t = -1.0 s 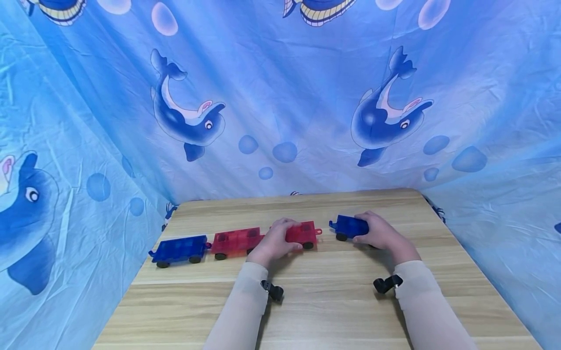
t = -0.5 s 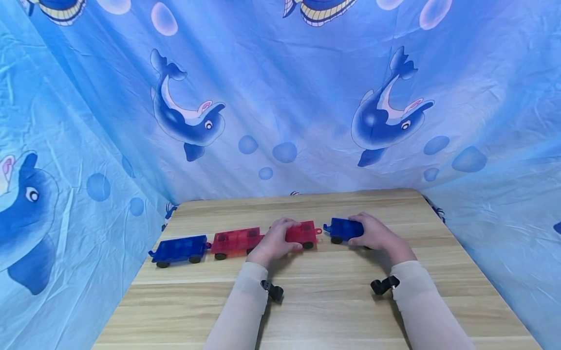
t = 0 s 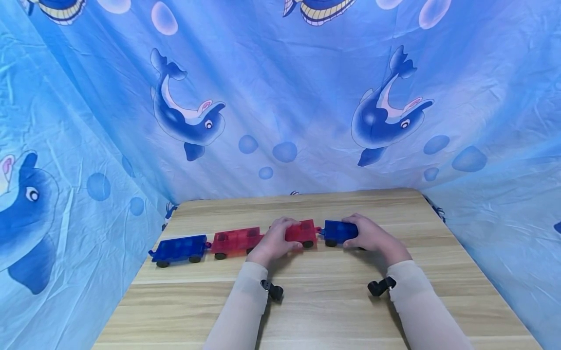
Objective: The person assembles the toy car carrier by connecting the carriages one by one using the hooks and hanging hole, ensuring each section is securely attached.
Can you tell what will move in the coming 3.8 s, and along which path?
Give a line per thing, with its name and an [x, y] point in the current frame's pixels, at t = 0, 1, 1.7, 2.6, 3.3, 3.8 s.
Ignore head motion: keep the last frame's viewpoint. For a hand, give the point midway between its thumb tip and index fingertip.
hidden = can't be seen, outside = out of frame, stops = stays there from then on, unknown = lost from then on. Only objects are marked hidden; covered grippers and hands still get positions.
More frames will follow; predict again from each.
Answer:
blue toy carriage: [343, 231] [341, 233] [341, 233] [341, 233] [351, 229] [354, 230]
red toy carriage: [237, 241] [237, 241] [237, 241] [237, 241] [245, 239] [248, 238]
blue toy carriage: [181, 250] [181, 250] [181, 250] [181, 250] [189, 248] [193, 247]
right hand: [339, 233] [336, 235] [336, 234] [337, 233] [347, 230] [352, 230]

